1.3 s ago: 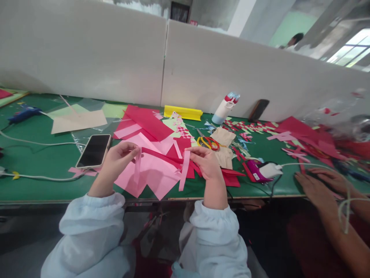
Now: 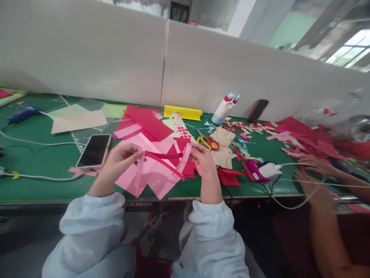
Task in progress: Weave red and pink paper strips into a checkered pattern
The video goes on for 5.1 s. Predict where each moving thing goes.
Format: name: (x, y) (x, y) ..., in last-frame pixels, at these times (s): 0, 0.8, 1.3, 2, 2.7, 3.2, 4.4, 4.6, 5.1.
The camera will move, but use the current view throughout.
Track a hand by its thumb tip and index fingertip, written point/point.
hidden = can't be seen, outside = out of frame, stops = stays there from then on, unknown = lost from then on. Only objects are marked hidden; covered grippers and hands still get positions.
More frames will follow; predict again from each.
red and pink paper weaving: (158, 156) (159, 156) (163, 159) (165, 159) (164, 160) (161, 157) stops
folded pink paper strip: (184, 161) (184, 160) (181, 158) (171, 151) (168, 154) (165, 154) (157, 160) stops
left hand: (145, 151)/(143, 154) (145, 152)/(144, 156) (151, 154)/(149, 158) (158, 155)/(156, 156) (158, 155)/(154, 158) (155, 151)/(152, 156) (158, 153)/(157, 155) stops
right hand: (189, 148)/(190, 144) (188, 148)/(188, 145) (183, 149)/(184, 146) (172, 149)/(170, 146) (171, 152)/(167, 149) (169, 153)/(165, 149) (164, 154)/(162, 153) (164, 154)/(162, 155) (164, 156)/(159, 157)

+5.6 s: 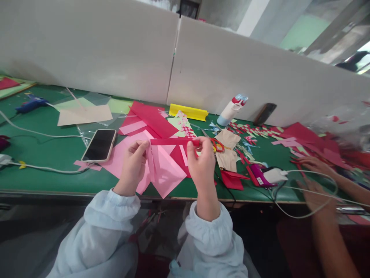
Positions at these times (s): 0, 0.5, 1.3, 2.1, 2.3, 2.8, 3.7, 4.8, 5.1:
folded pink paper strip: (156, 160) (157, 163) (153, 164) (157, 164) (157, 164) (159, 165) (155, 168) stops
left hand: (148, 141)/(146, 147) (148, 141)/(145, 148) (150, 142)/(148, 148) (156, 144)/(154, 150) (157, 145)/(156, 149) (160, 147)/(157, 148) (159, 146)/(157, 152) stops
right hand: (190, 143)/(191, 142) (158, 151)/(155, 160) (154, 154)/(154, 163) (159, 152)/(157, 157) (159, 152)/(158, 158) (160, 153)/(159, 158) (156, 165)/(156, 171) (183, 159)/(185, 155) (185, 160)/(183, 156)

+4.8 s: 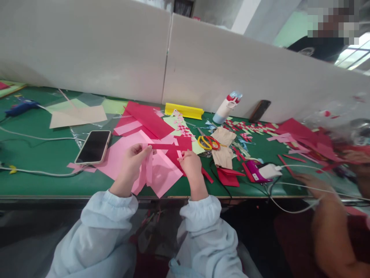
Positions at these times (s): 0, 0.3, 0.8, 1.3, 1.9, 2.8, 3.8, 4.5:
red and pink paper weaving: (161, 147) (160, 146) (160, 146) (168, 163) (170, 162) (155, 145) (163, 151) (163, 152)
folded pink paper strip: (149, 167) (149, 167) (149, 166) (141, 183) (146, 181) (141, 165) (144, 174) (148, 175)
folded pink paper strip: (180, 158) (178, 156) (181, 152) (173, 150) (174, 150) (191, 161) (173, 154) (168, 155)
left hand: (153, 146)/(152, 149) (151, 145)/(151, 149) (152, 145)/(150, 151) (161, 159)/(160, 159) (164, 158)/(162, 160) (145, 144)/(141, 150) (156, 150)/(154, 152) (160, 152)/(155, 158)
right hand: (179, 158)/(181, 154) (182, 158)/(180, 155) (182, 155)/(179, 151) (183, 150)/(184, 146) (173, 150)/(177, 149) (196, 150)/(196, 150) (169, 157)/(169, 154) (163, 152)/(165, 152)

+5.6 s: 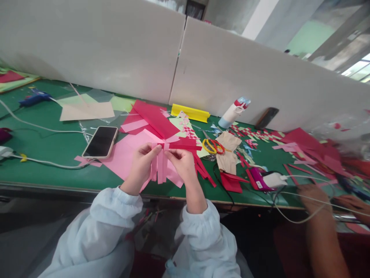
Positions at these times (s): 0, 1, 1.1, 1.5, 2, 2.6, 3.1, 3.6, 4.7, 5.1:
red and pink paper weaving: (171, 146) (172, 147) (172, 147) (172, 147) (171, 148) (168, 144) (169, 144) (165, 140) (164, 159) (164, 159)
folded pink paper strip: (160, 166) (162, 165) (162, 165) (162, 166) (162, 167) (162, 166) (159, 167) (157, 164) (152, 173) (152, 173)
folded pink paper strip: (165, 164) (169, 169) (169, 172) (171, 173) (171, 173) (167, 163) (164, 164) (162, 163) (160, 171) (160, 171)
folded red paper strip: hidden hidden hidden hidden hidden hidden hidden hidden (209, 157) (200, 187)
left hand: (162, 146)/(159, 151) (164, 147)/(160, 153) (165, 148)/(160, 153) (166, 148)/(163, 152) (165, 148)/(163, 152) (161, 144)/(155, 152) (161, 145)/(157, 150) (157, 143)/(152, 149) (153, 152)/(154, 146) (165, 180)/(167, 177)
right hand: (164, 151)/(164, 152) (164, 153)/(165, 152) (164, 153)/(165, 153) (165, 153)/(166, 153) (165, 154)/(166, 153) (161, 157)/(172, 167) (158, 159)/(172, 167) unknown

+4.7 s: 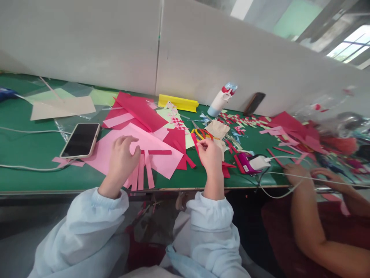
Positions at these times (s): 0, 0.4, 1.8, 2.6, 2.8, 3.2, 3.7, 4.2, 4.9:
folded pink paper strip: (149, 171) (149, 171) (149, 171) (149, 171) (149, 171) (149, 171) (149, 171) (144, 162) (147, 173)
folded red paper strip: (197, 147) (187, 177) (138, 197) (118, 198) (113, 208) (115, 214) (116, 214) (119, 207) (133, 172)
left hand: (138, 147)/(139, 140) (151, 173)/(154, 171) (127, 197)/(131, 193) (104, 197)/(106, 194) (101, 203)/(103, 201) (101, 206)/(104, 206) (102, 206)/(105, 206) (106, 201)/(108, 200) (123, 173)/(122, 174)
right hand: (198, 144)/(197, 145) (181, 168)/(181, 170) (148, 195)/(147, 188) (147, 188)/(145, 186) (137, 193)/(138, 185) (135, 190)/(136, 182) (135, 191)/(137, 182) (137, 180)/(137, 185) (146, 161)/(144, 163)

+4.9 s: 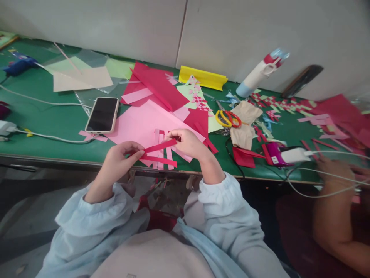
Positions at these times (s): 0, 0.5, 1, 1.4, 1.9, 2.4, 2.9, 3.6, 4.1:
red and pink paper weaving: (167, 135) (167, 135) (170, 133) (170, 134) (167, 141) (167, 141) (174, 139) (173, 139) (168, 140)
folded pink paper strip: (169, 154) (174, 152) (174, 149) (174, 149) (173, 152) (175, 152) (182, 154) (171, 158) (169, 156)
folded red paper strip: (154, 151) (156, 151) (151, 143) (152, 143) (143, 161) (152, 161) (151, 150) (155, 151) (155, 151)
left hand: (145, 152)/(144, 152) (146, 153)/(146, 152) (144, 151)/(142, 153) (142, 152)/(142, 155) (122, 158)/(120, 165) (143, 164)/(146, 169) (147, 151)/(147, 156) (147, 156)/(148, 156) (145, 158)/(146, 157)
right hand: (167, 141)/(165, 144) (168, 135)/(169, 141) (170, 138)/(171, 143) (171, 136)/(171, 142) (172, 135)/(173, 141) (172, 135)/(172, 141) (168, 153)/(166, 158) (172, 161)/(171, 153) (169, 149)/(167, 143)

